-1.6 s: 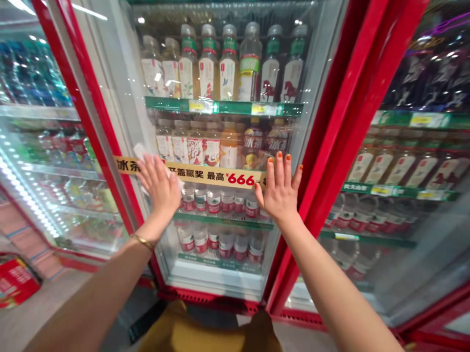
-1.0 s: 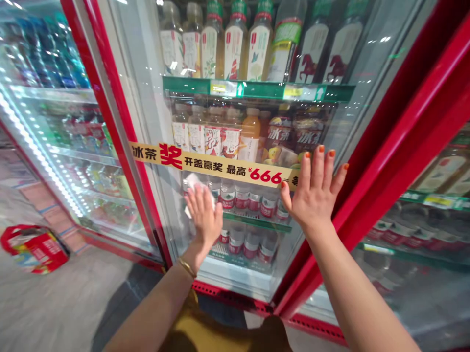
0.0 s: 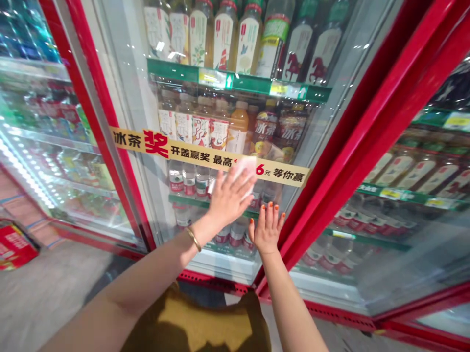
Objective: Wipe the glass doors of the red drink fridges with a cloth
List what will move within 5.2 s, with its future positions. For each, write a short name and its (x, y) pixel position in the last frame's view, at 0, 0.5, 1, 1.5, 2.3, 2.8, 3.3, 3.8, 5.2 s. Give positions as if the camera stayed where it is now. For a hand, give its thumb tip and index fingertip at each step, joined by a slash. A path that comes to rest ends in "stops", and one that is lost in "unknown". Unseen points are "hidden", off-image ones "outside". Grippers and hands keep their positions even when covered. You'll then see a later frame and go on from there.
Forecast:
white cloth: (243, 171) (220, 173) (194, 175) (188, 155) (142, 149) (172, 132) (192, 123) (212, 117) (172, 160)
left hand: (246, 199)/(252, 179) (225, 196)/(229, 176) (210, 194)/(201, 174) (213, 176)/(201, 152) (173, 165)/(154, 142) (198, 160)/(191, 134) (210, 158)/(210, 129) (224, 151)/(230, 122) (183, 180)/(183, 160)
right hand: (253, 222)/(260, 207) (255, 223)/(261, 207) (254, 221)/(261, 208) (251, 221)/(261, 207) (233, 186)/(238, 160) (236, 181)/(245, 154) (254, 180)/(272, 154) (252, 181)/(267, 156) (254, 183)/(271, 158)

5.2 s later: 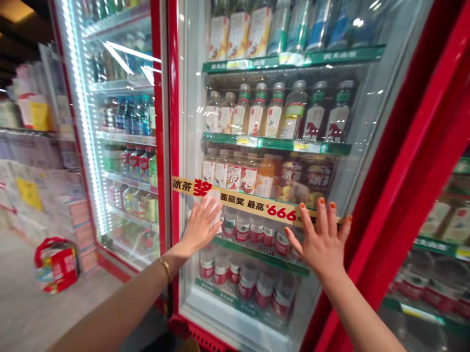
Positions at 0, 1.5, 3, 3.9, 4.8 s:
white cloth: (211, 200) (182, 213) (190, 230) hidden (227, 220)
left hand: (218, 218)/(221, 200) (204, 227)/(194, 211) (218, 244)/(203, 231) unknown
right hand: (286, 228)/(304, 206) (251, 239)/(246, 219) (285, 253)/(291, 236) stops

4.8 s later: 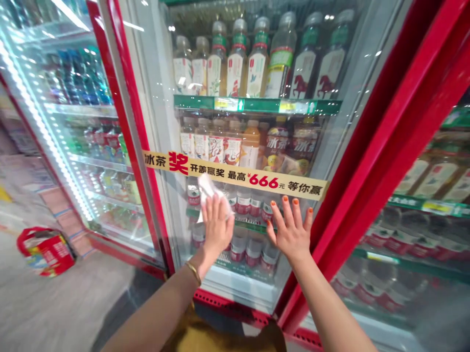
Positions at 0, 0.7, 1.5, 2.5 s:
white cloth: (211, 194) (255, 228) (343, 224) hidden
red-framed glass fridge door with yellow banner: (242, 132) (242, 132) (234, 126) (115, 85)
left hand: (226, 217)/(219, 199) (251, 238)/(268, 224) (331, 242)/(326, 219) unknown
right hand: (268, 220)/(273, 203) (257, 240)/(266, 214) (346, 238)/(342, 212) unknown

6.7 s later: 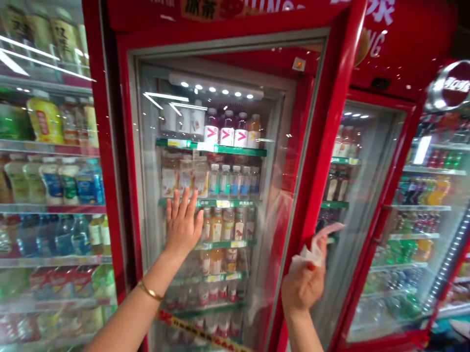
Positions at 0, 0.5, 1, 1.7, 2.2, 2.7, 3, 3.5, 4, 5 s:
white cloth: (307, 257) (257, 201) (261, 189) (201, 193) (177, 209) (169, 209) (165, 188) (214, 192) (227, 194) (221, 200)
red-framed glass fridge door with yellow banner: (220, 210) (210, 201) (213, 197) stops
left hand: (202, 214)/(197, 193) (189, 208)/(187, 193) (191, 208)/(189, 193) (178, 207)/(165, 193) (170, 223)/(156, 208) (169, 232)/(152, 216) (167, 229)/(152, 214) (181, 218)/(176, 203) (194, 217)/(192, 203) (190, 220)/(186, 206)
right hand: (305, 262)/(315, 237) (244, 207)/(254, 194) (242, 199)/(255, 186) (194, 212)/(193, 195) (179, 225)/(169, 210) (174, 227)/(163, 212) (164, 211)/(158, 193) (204, 212)/(209, 195) (217, 214)/(223, 198) (221, 220)/(220, 206)

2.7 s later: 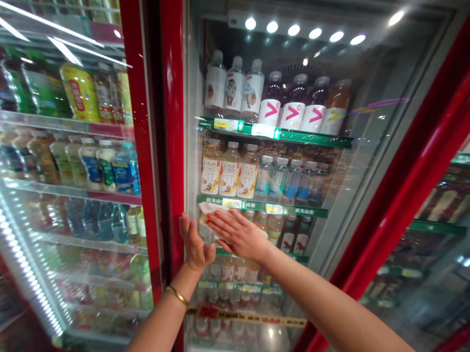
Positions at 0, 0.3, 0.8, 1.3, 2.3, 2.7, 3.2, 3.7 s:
white cloth: (212, 213) (210, 185) (274, 197) (292, 201) (282, 208) (244, 205) (207, 227) (222, 240)
left hand: (214, 246)/(194, 223) (211, 241)/(195, 221) (227, 227)/(226, 210) (242, 227)/(246, 211) (240, 232)/(238, 214) (259, 291)/(253, 273) (215, 257)/(202, 237) (213, 262)/(197, 249)
right hand: (218, 237)/(206, 218) (208, 217)/(202, 193) (257, 222)/(271, 202) (274, 227)/(291, 209) (280, 237)/(284, 219) (249, 230)/(238, 209) (226, 246)/(204, 239) (239, 259)/(220, 255)

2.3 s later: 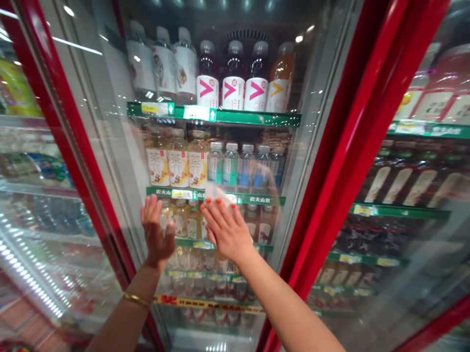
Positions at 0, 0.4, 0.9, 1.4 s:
white cloth: (217, 197) (173, 195) (142, 219) (164, 231)
left hand: (172, 223)/(161, 205) (179, 281)/(172, 263) (144, 249)/(134, 229) (142, 254)/(129, 241)
right hand: (217, 226)/(213, 207) (179, 220)/(162, 199) (162, 238)/(139, 231) (181, 249)/(161, 246)

